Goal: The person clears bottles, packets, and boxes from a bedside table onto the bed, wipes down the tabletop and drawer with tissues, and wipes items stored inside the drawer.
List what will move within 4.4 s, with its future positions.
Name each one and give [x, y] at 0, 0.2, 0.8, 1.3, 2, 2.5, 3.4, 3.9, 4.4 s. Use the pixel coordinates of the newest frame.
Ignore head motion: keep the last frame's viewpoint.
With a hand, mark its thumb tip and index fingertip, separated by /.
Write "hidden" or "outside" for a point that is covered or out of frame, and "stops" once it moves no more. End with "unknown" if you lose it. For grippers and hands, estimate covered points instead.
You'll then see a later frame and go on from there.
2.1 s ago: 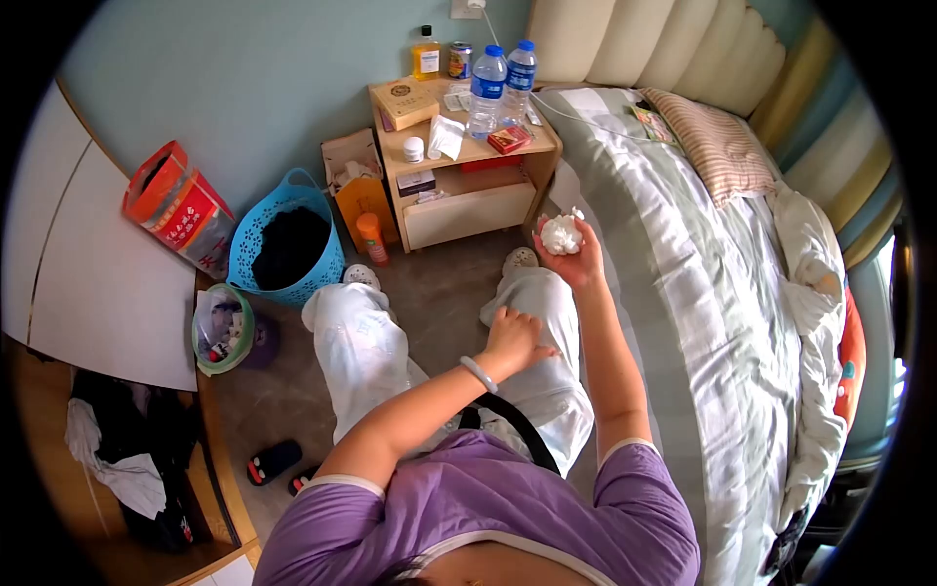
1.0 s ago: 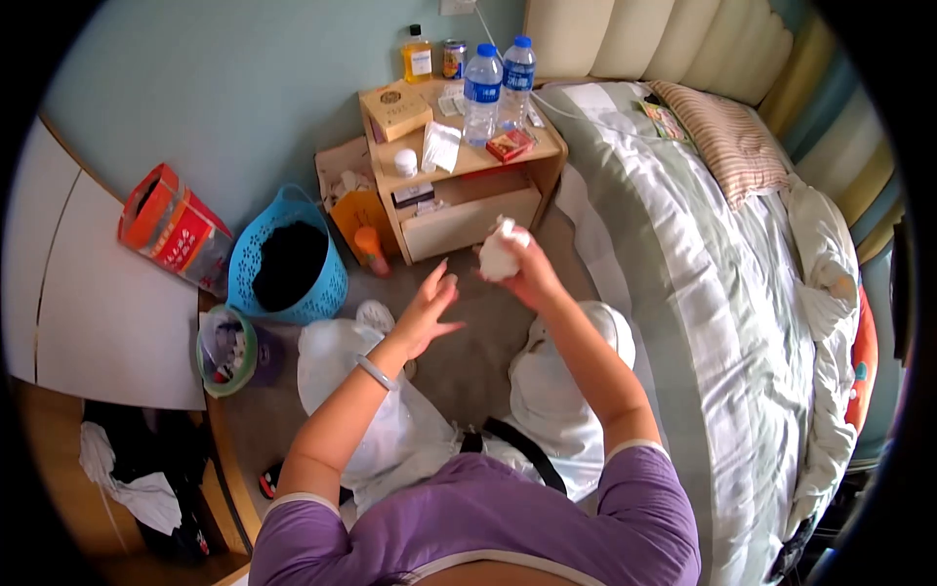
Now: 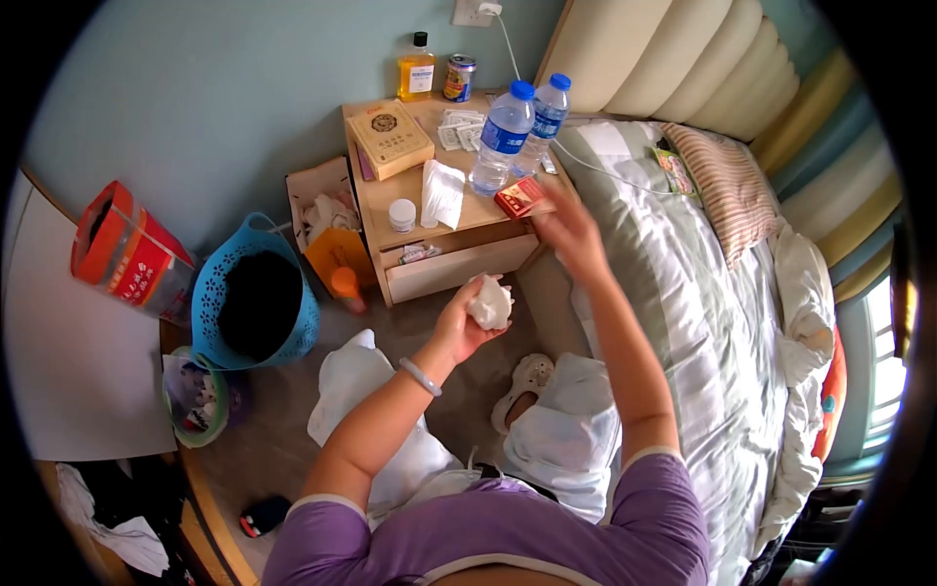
crumpled white tissue wad: [490, 303] [451, 316] [432, 319] [473, 321] [478, 309] [482, 300] [480, 298] [461, 298] [439, 295]
water bottle with blue label: [545, 120] [545, 120] [547, 124] [651, 127] [651, 151] [653, 160] stops
water bottle with blue label: [502, 139] [502, 139] [502, 139] [502, 139] [502, 139] [509, 138] [702, 238] stops
tan cardboard box with emblem: [389, 138] [389, 138] [389, 138] [389, 138] [389, 138] [389, 138] [389, 138] [389, 138] [410, 92]
left hand: [478, 278]/[496, 279] [435, 290]/[457, 289] [418, 296]/[439, 294] [464, 297]/[482, 299] [468, 286]/[488, 289] [474, 275]/[490, 279] [471, 274]/[489, 276] [448, 274]/[468, 275] [422, 272]/[443, 268]
right hand: [538, 218]/[546, 188] [547, 114]/[566, 89] [552, 91]/[566, 81] [698, 141]/[692, 142] [669, 152]/[680, 152] [524, 99]/[523, 86] [710, 240]/[730, 239] [382, 179]/[408, 123] [412, 97]/[423, 96]

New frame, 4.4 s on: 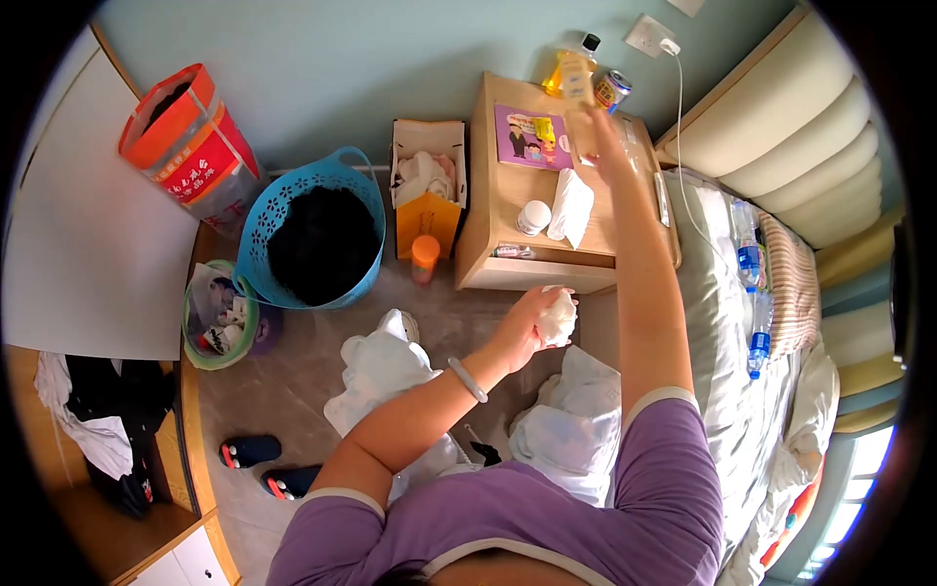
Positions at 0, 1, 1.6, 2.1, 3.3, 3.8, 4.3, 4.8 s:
crumpled white tissue wad: [556, 318] [552, 308] [548, 303] [545, 300] [525, 320] [541, 316] [549, 318] [563, 327]
tan cardboard box with emblem: [578, 95] [525, 122] [523, 120] [551, 93] [748, 423] stops
purple booklet: [533, 138] [542, 160] [542, 156] [553, 136] [730, 422] stops
flat white tissue pack: [571, 208] [571, 208] [571, 208] [571, 208] [571, 208] [617, 209] [624, 212] [802, 343]
small red box: [650, 241] [650, 241] [650, 241] [650, 241] [650, 241] [650, 241] [626, 246] [786, 353]
right hand: [587, 104]/[587, 103] [545, 108]/[569, 118] [536, 113]/[556, 140] [576, 97]/[567, 108] [566, 278]/[577, 234] [626, 251]/[626, 231] [632, 261]/[628, 232] [779, 361]/[796, 344]

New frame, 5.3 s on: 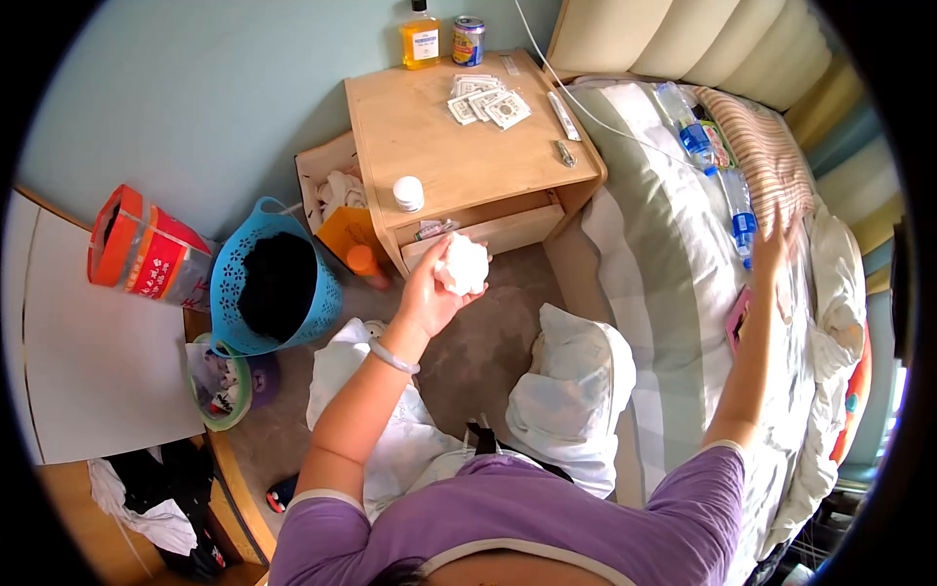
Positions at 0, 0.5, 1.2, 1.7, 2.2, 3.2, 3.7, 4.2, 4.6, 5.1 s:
crumpled white tissue wad: [463, 265] [449, 262] [464, 265] [456, 256] [451, 243] [476, 258] [470, 255] [465, 253] [471, 262] [472, 266]
small red box: [770, 253] [765, 276] stops
bunch of white sachets: [486, 101] [481, 102] [472, 100] [467, 103] [495, 133] [732, 233] stops
slim white stick case: [564, 116] [564, 116] [564, 116] [564, 116] [564, 116] [564, 116] [554, 100] [549, 98] [612, 148] hidden
left hand: [443, 238]/[468, 236] [434, 235]/[458, 233] [454, 238]/[478, 237] [444, 230]/[466, 227] [431, 219]/[440, 204] [465, 232]/[476, 224] [459, 229]/[473, 222] [450, 228]/[469, 220] [458, 237]/[477, 228] [464, 239]/[481, 232]
right hand: [764, 231]/[778, 199] [513, 121]/[488, 76] [477, 111]/[478, 85] [485, 114]/[479, 80] [509, 147]/[520, 132] [562, 159]/[563, 134] [558, 112]/[561, 109] [554, 110]/[558, 103] [614, 153]/[613, 133] [557, 118]/[557, 100]

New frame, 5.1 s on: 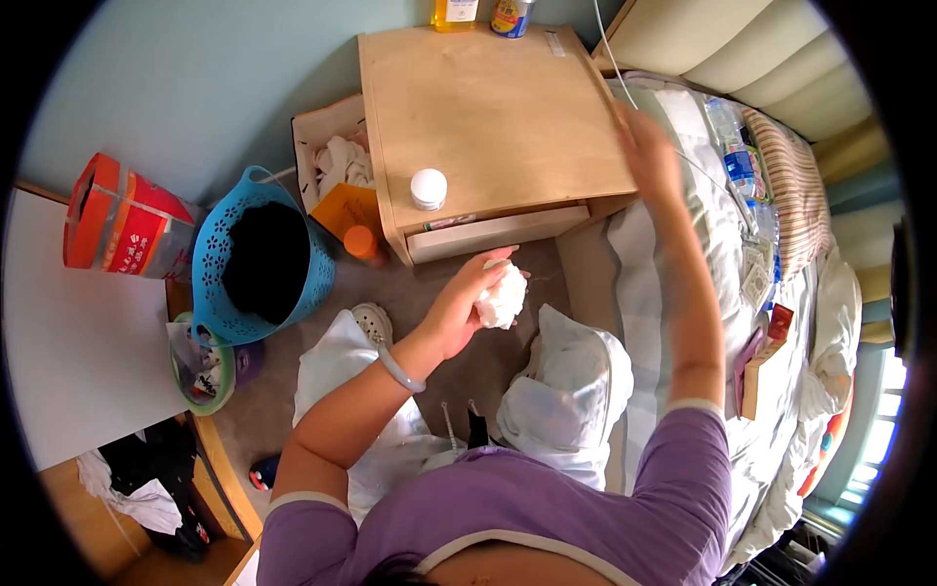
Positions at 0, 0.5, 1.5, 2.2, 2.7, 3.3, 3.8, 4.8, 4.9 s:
crumpled white tissue wad: [501, 294] [484, 281] [515, 345] [490, 358] [496, 360] [503, 366] [509, 403] [498, 393] [496, 396]
small clear packet: [555, 44] [546, 42] [518, 211] [478, 216] [461, 219] [478, 263] [548, 260] hidden hidden
wooden nightstand drawer: [498, 231] [498, 231] [498, 231] [498, 231] [498, 231] [500, 272] [490, 368] [495, 255] [509, 241]
left hand: [497, 264]/[513, 251] [479, 252]/[496, 238] [528, 327]/[544, 317] [507, 344]/[529, 337] [511, 345]/[533, 337] [521, 351]/[540, 345] [532, 400]/[546, 391] [521, 393]/[537, 382] [520, 396]/[536, 384]
right hand: [618, 127]/[622, 104] [535, 60]/[550, 42] [551, 219]/[546, 198] [454, 204]/[460, 175] [459, 219]/[465, 197] [482, 274]/[488, 259] [546, 272]/[559, 260] [478, 282]/[476, 268] [461, 239]/[465, 208]

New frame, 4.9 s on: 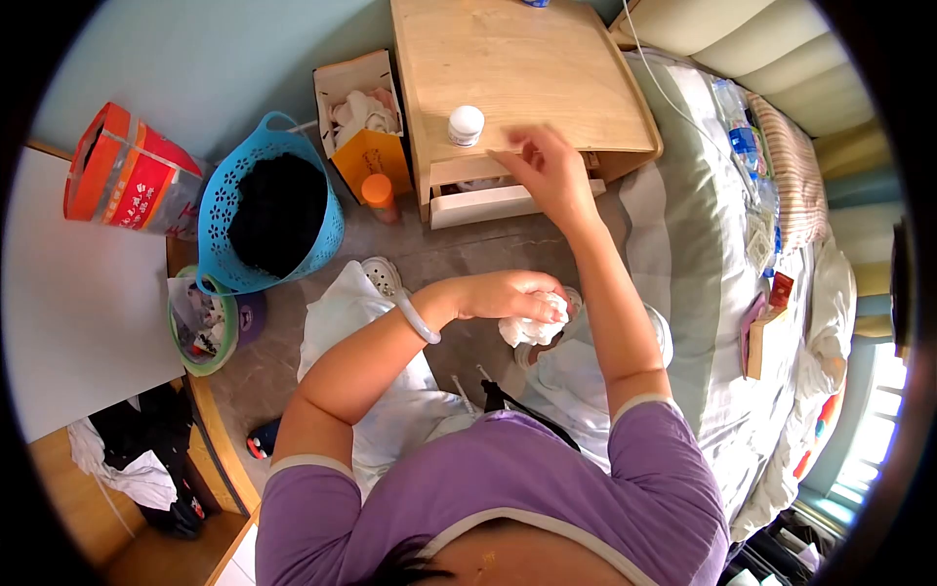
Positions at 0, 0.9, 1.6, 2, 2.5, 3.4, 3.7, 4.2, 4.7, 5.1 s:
crumpled white tissue wad: [533, 321] [518, 264] [504, 222] [483, 224] [501, 229] [490, 204] [473, 205] [511, 191] [497, 186] [512, 200]
small white jar: [466, 126] [761, 174] [742, 151] [731, 139] stops
blue and yellow can: [536, 3] [536, 3] outside [586, 24] [654, 60] [725, 113] stops
amber bottle with black cap: hidden outside outside outside outside outside [728, 176] [758, 275] stops
left hand: [559, 316]/[569, 311] [563, 235]/[573, 232] [513, 146]/[528, 145] [515, 151]/[530, 149] [525, 171]/[542, 167] [490, 138]/[508, 136] [505, 154]/[527, 152] [518, 163]/[550, 161] [483, 179]/[516, 173] [515, 197]/[537, 180]
right hand: [502, 164]/[506, 138] [751, 174]/[773, 165] outside [605, 13]/outside [734, 59]/[759, 43] outside [761, 150]/[765, 150] [726, 212]/[745, 183] [530, 194]/[527, 179] [550, 227]/[543, 191]

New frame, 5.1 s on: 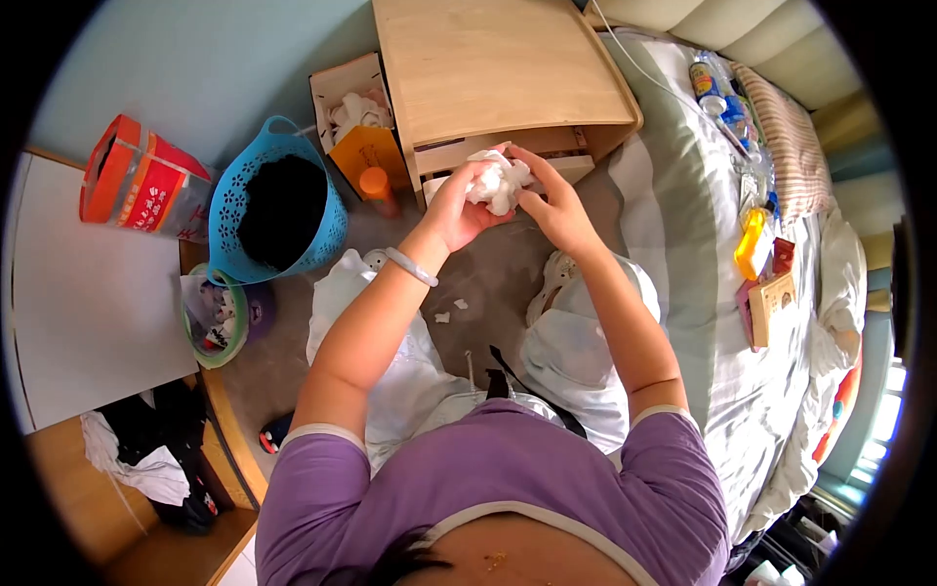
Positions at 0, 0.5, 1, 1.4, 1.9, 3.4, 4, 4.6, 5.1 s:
crumpled white tissue wad: [499, 180] [490, 86] [516, 47] [505, 62] [466, 74] [466, 74] [452, 68] [460, 89] [438, 78]
white wipe sheet: hidden hidden [548, 20] [547, 34] [495, 47] [619, 66] [549, 59] stops
left hand: [484, 163]/[507, 149] [502, 74]/[504, 60] [528, 47]/[517, 32] [539, 27]/[532, 34] [488, 56]/[500, 62] [461, 99]/[449, 89] [459, 78]/[452, 50] [455, 97]/[447, 57] [430, 66]/[442, 66]
right hand: [522, 190]/[514, 158] [535, 72]/[532, 64] [559, 32]/[548, 31] [575, 34]/[564, 39] [500, 76]/[492, 79] [667, 24]/[650, 7] [514, 94]/[515, 73] [491, 77]/[488, 65] [490, 87]/[503, 50]

